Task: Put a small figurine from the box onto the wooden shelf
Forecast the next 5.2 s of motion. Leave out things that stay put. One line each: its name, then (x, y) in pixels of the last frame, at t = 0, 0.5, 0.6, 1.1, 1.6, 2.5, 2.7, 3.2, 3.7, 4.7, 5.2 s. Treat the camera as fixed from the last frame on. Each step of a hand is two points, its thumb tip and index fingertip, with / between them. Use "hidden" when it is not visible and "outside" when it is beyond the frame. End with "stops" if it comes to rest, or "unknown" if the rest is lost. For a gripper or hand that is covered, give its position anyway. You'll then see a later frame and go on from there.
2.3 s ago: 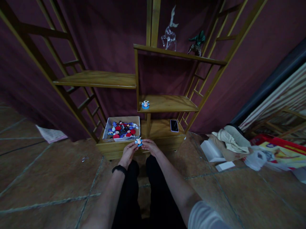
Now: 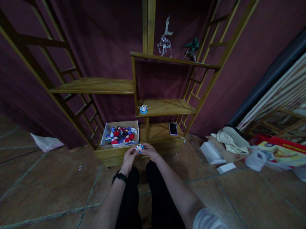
left hand: (141, 150)/(139, 147) (141, 152)/(140, 147) (141, 153)/(140, 148) (142, 155)/(140, 150) (140, 157)/(142, 147) (140, 160)/(146, 149) (141, 158)/(142, 146) (143, 154)/(139, 147) unknown

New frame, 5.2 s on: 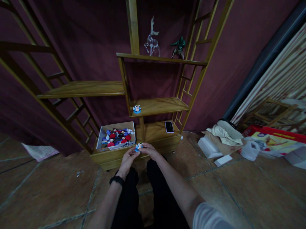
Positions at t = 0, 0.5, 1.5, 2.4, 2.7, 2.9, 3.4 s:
small blue and white figurine: (138, 148) (138, 148) (139, 148) (136, 101) (135, 103) stops
left hand: (140, 153)/(138, 148) (140, 154)/(137, 148) (139, 151)/(138, 147) (139, 147)/(140, 145) stops
right hand: (140, 150)/(138, 147) (139, 150)/(139, 147) (139, 149)/(139, 148) (136, 102)/(136, 101) (134, 105)/(135, 103) stops

